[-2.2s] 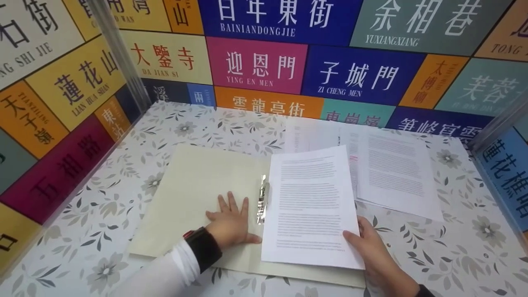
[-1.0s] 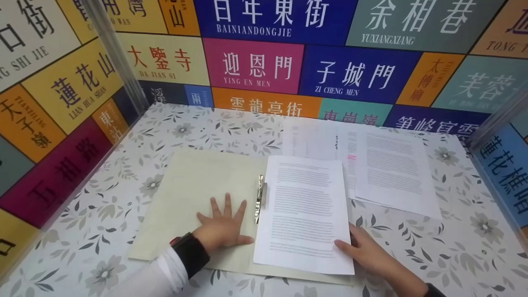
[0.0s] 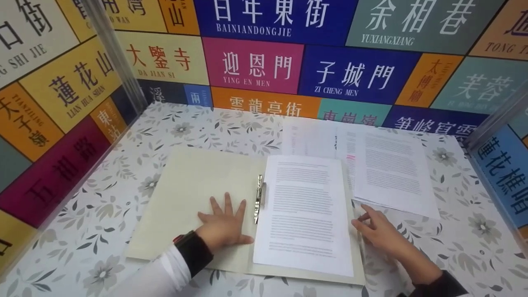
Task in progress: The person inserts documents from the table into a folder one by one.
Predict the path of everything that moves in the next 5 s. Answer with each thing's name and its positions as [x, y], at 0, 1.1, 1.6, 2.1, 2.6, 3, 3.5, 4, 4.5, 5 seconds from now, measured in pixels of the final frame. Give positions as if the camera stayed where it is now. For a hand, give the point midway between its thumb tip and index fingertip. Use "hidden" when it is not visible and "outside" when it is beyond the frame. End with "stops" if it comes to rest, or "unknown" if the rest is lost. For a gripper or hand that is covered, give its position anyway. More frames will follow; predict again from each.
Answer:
right hand: [362, 210] [437, 180] [438, 186] [427, 191] [426, 191] [427, 193] [427, 192] [432, 187] stops

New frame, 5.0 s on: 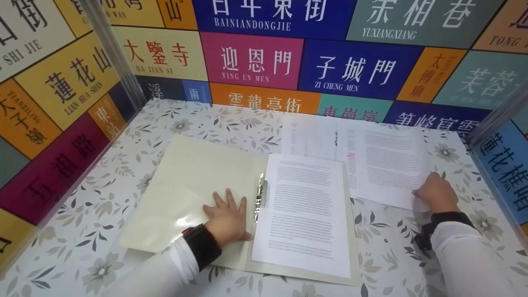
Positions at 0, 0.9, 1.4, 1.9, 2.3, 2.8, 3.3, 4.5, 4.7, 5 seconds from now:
white printed sheet: [393, 163] [395, 162] [411, 146] [410, 139] [409, 132] [341, 165] [314, 195] [303, 210] stops
right hand: [430, 184] [442, 173] [461, 160] unknown

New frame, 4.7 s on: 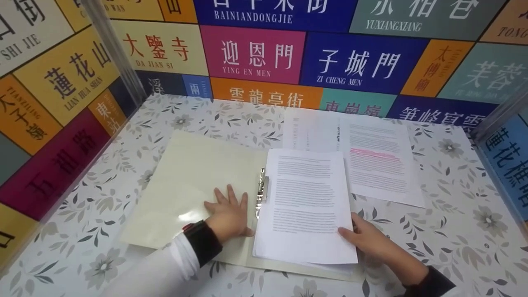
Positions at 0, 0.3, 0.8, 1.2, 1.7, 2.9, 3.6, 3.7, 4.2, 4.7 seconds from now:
right hand: [344, 218] [345, 216] [344, 218] [349, 215] [350, 217] [388, 174] [410, 170] [411, 171] [415, 177] [412, 179]

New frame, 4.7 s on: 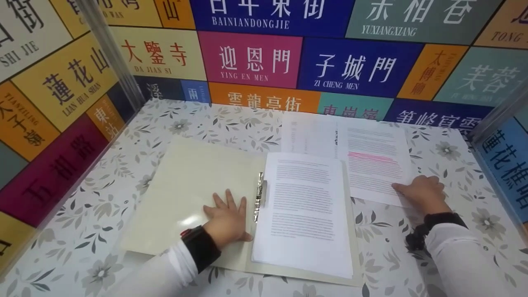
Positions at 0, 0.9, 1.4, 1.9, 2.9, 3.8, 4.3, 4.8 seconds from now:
printed sheet with pink highlighting: [377, 163] [377, 163] [377, 162] [378, 162] [380, 163] [396, 156] [414, 143] [421, 134]
right hand: [410, 182] [408, 183] [410, 180] [410, 177] [420, 173] [447, 167] [471, 160] [477, 161]

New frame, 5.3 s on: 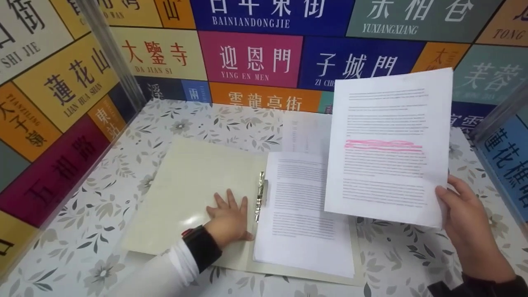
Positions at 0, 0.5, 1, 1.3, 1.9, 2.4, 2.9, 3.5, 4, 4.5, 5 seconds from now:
printed sheet with pink highlighting: [387, 147] [338, 182] [325, 197] [316, 201] [307, 206] [307, 208] [306, 210] stops
right hand: [440, 173] [389, 200] [371, 213] [362, 217] [352, 220] [350, 223] [349, 222] [352, 226] [361, 212] [389, 166] [396, 151]

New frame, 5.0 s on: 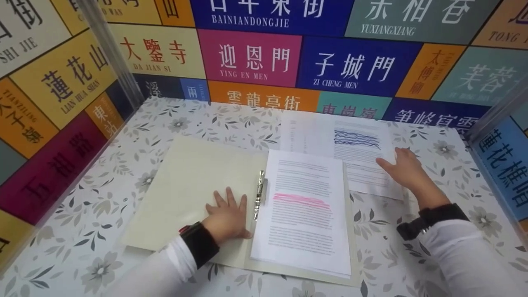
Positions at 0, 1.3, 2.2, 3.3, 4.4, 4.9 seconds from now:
printed sheet with blue scribbles: [361, 157] [361, 157] [361, 157] [359, 153] [369, 148] [390, 125]
right hand: [393, 150] [388, 171] [386, 169] [389, 163] [418, 154] [450, 140]

